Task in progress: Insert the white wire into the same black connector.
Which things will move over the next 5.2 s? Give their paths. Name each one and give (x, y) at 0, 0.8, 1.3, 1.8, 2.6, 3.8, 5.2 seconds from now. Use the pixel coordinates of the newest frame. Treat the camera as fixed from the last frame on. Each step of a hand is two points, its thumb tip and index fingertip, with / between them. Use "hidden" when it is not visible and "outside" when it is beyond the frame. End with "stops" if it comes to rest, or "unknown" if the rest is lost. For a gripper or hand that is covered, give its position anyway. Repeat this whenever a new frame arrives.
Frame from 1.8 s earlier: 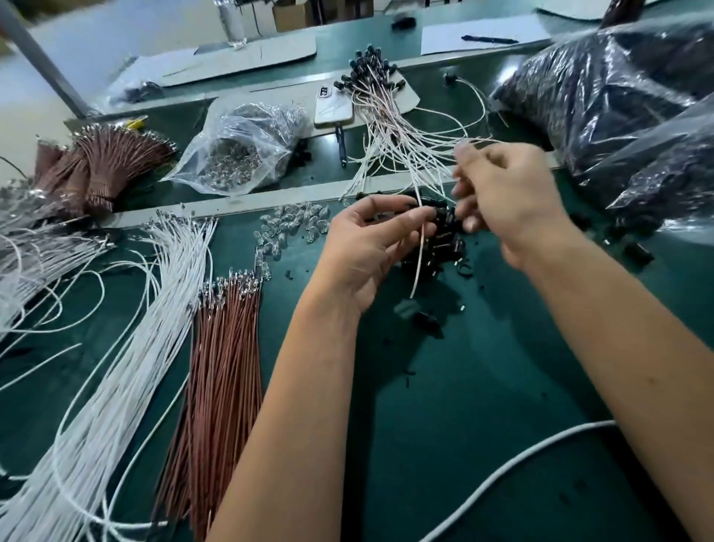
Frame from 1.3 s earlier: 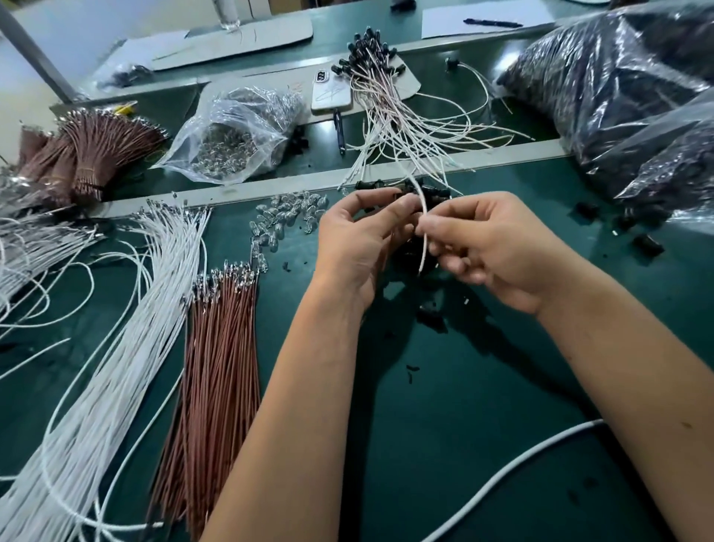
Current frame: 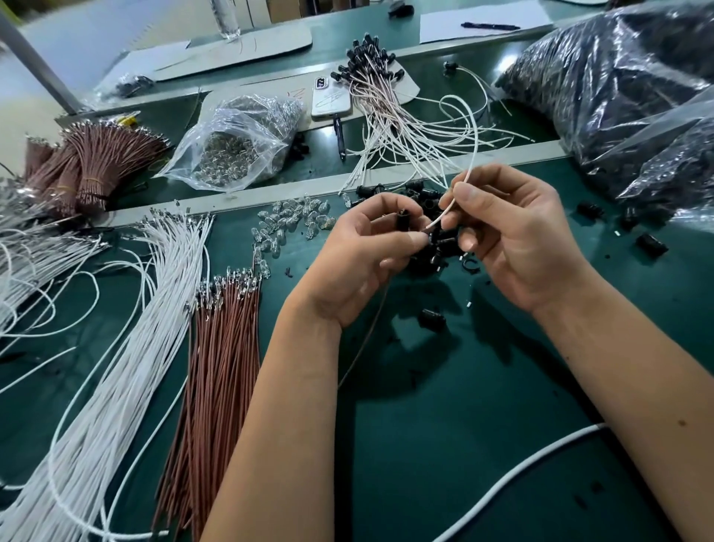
white wire: (474, 145) (492, 134) (518, 144) (522, 150) (521, 161) stops
black connector: (403, 220) (396, 214) (394, 212) (393, 209) (407, 212) hidden hidden
brown wire: (374, 324) (374, 322) (375, 321) (375, 307) hidden (351, 325) hidden
left hand: (422, 245)/(419, 216) (426, 234)/(407, 219) (392, 208)/(411, 217) (386, 211)/(414, 204) (400, 210)/(415, 208) (417, 236)/(406, 207) (419, 244)/(406, 216)
right hand: (458, 190)/(461, 187) (459, 188)/(466, 187) (456, 189)/(463, 186) (469, 180)/(477, 179) (471, 180)/(476, 181) (475, 178)/(479, 180) (442, 206)/(457, 197)

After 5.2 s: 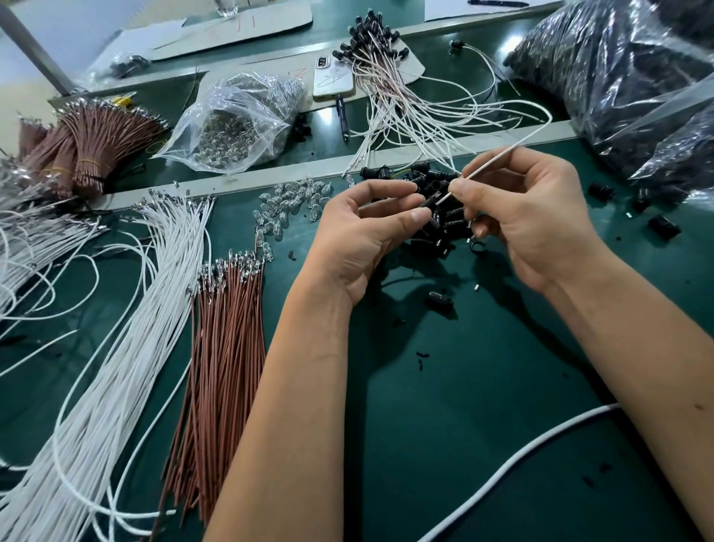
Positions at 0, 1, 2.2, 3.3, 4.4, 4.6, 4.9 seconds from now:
white wire: (530, 136) (538, 143) (368, 147) (361, 152) (357, 150) (336, 146) (357, 152)
black connector: hidden (442, 208) (413, 193) (403, 179) (395, 178) (375, 171) (408, 181)
brown wire: hidden hidden (479, 297) (475, 278) (480, 267) (458, 240) (486, 279)
left hand: (426, 225)/(414, 197) (442, 224)/(436, 208) (415, 196)/(405, 190) (401, 182)/(408, 180) (408, 185)/(395, 176) (384, 176)/(371, 171) (413, 191)/(405, 182)
right hand: (451, 185)/(467, 176) (465, 201)/(474, 205) (428, 202)/(431, 196) (464, 178)/(466, 197) (435, 196)/(435, 204) (435, 196)/(437, 204) (430, 193)/(428, 191)

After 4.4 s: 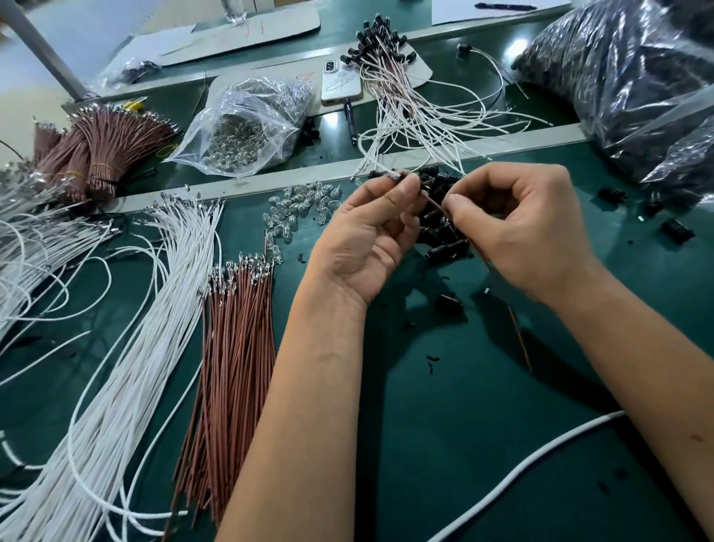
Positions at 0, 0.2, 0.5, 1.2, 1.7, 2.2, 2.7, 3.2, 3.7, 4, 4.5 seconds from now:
white wire: (368, 154) (348, 150) (368, 156) (374, 157) (408, 189) (422, 214) (436, 280) (435, 293) (460, 341) (448, 342) (451, 353)
black connector: (406, 181) (386, 175) (419, 185) (430, 190) (372, 169) (390, 167) (391, 176) (404, 180) (408, 170) (424, 168) (433, 168)
brown wire: (491, 270) (469, 243) (497, 282) (498, 291) (450, 249) (436, 278) (414, 285) (399, 295) (400, 293) (406, 289) (412, 283)
left hand: (419, 188)/(406, 180) (395, 179)/(382, 174) (424, 194)/(416, 185) (433, 198)/(425, 190) (377, 168)/(373, 166) (393, 172)/(395, 167) (396, 182)/(397, 178) (408, 184)/(406, 179) (414, 186)/(413, 169) (426, 190)/(426, 164) (431, 194)/(440, 165)
right hand: (446, 199)/(446, 207) (446, 199)/(448, 208) (441, 196)/(439, 194) (443, 199)/(439, 205) (451, 228)/(455, 237) (433, 260)/(445, 272) (418, 246)/(427, 270) (415, 240)/(435, 270) (435, 283)/(452, 298) (433, 217)/(437, 231) (428, 241)/(439, 251)

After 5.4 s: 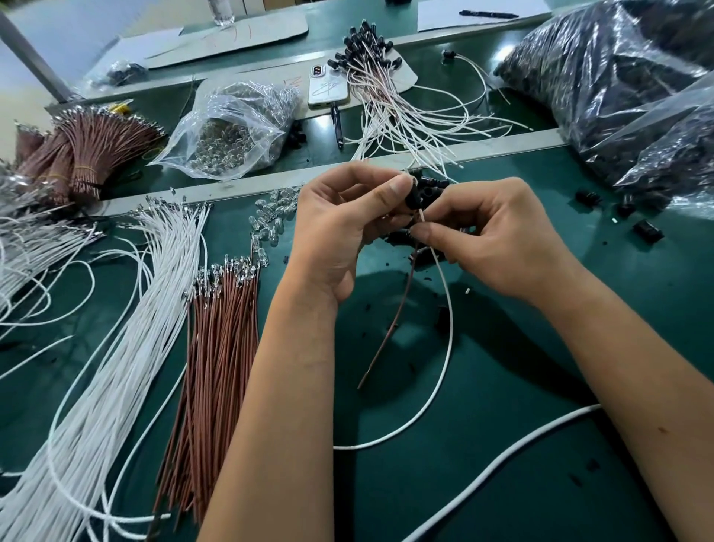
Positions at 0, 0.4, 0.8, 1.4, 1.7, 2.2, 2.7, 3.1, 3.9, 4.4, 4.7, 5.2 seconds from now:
white wire: (447, 360) (459, 363) (469, 378) (466, 377) (466, 375) (472, 380) (468, 379) (460, 381) (455, 378) stops
black connector: (413, 196) (408, 192) (419, 203) (427, 198) (423, 190) (426, 195) (425, 195) (421, 196) (427, 199) (429, 200) (430, 200) (423, 196)
brown wire: (403, 300) (403, 296) (398, 301) (396, 296) (397, 287) (398, 290) (397, 291) (404, 297) (419, 307) stops
left hand: (405, 190)/(403, 190) (395, 187)/(398, 185) (410, 196)/(407, 193) (417, 198)/(416, 181) (413, 191)/(414, 175) (417, 190)/(418, 178) (418, 188)/(418, 180) (412, 183)/(408, 186) (416, 199)/(412, 189) (424, 214)/(406, 186) (429, 213)/(407, 184) (424, 210)/(406, 176)
right hand: (415, 231)/(421, 235) (418, 229)/(415, 232) (417, 233)/(421, 233) (420, 221)/(425, 222) (416, 220)/(423, 222) (422, 213)/(424, 208) (418, 219)/(430, 217) (420, 218)/(428, 223) (426, 222)/(435, 218) (425, 221)/(434, 217) (423, 223)/(435, 220) (428, 215)/(425, 210)

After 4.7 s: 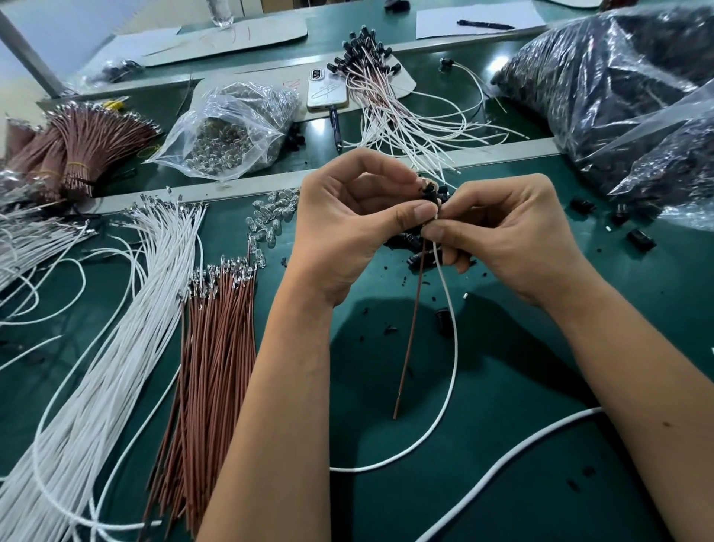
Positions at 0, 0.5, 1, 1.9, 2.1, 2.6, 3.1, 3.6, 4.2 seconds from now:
white wire: (453, 382) (449, 380) (451, 377) (448, 374) (448, 375) (456, 375) (467, 379) (461, 377) (458, 377)
black connector: (431, 204) (424, 200) (427, 201) (420, 201) (419, 201) (418, 198) (420, 194) (432, 193) (432, 192)
brown wire: (416, 311) (417, 309) (417, 310) (435, 315) (434, 316) (421, 311) (416, 301) (416, 295) (414, 296)
left hand: (430, 217)/(408, 187) (425, 215)/(407, 180) (420, 199)/(414, 181) (404, 194)/(409, 196) (402, 196)/(408, 192) (402, 191)/(405, 187) (408, 186)/(409, 176) (417, 199)/(417, 184) (422, 193)/(419, 179)
right hand: (423, 228)/(435, 224) (428, 220)/(425, 214) (426, 218)/(429, 217) (427, 222)/(428, 221) (429, 221)/(427, 223) (427, 216)/(423, 221) (427, 215)/(424, 218) (434, 204)/(434, 198) (434, 206)/(435, 201)

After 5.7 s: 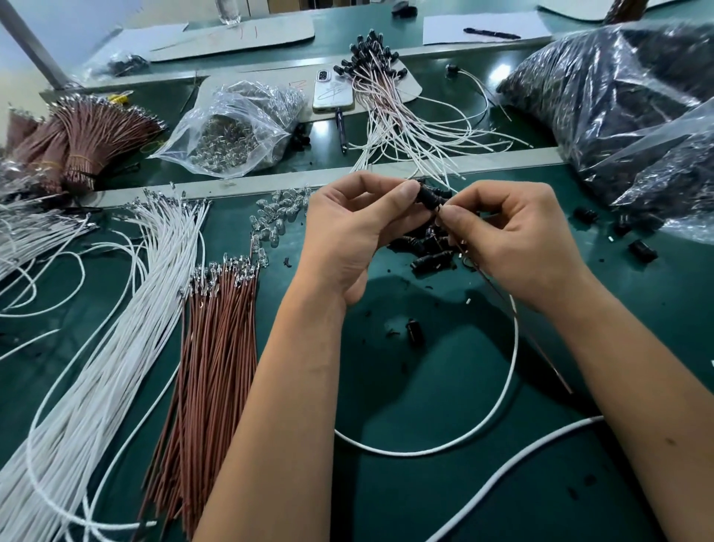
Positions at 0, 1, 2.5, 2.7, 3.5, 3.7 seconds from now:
brown wire: (508, 304) (506, 314) (495, 303) (494, 296) (488, 285) (485, 282)
left hand: (413, 198)/(408, 201) (424, 204)/(416, 203) (423, 213)/(407, 202) (426, 215)/(411, 200) (428, 213)/(415, 196) (426, 207)/(415, 192)
right hand: (439, 210)/(442, 222) (445, 216)/(450, 230) (438, 216)/(435, 215) (440, 215)/(438, 214) (440, 208)/(438, 206) (438, 213)/(437, 216)

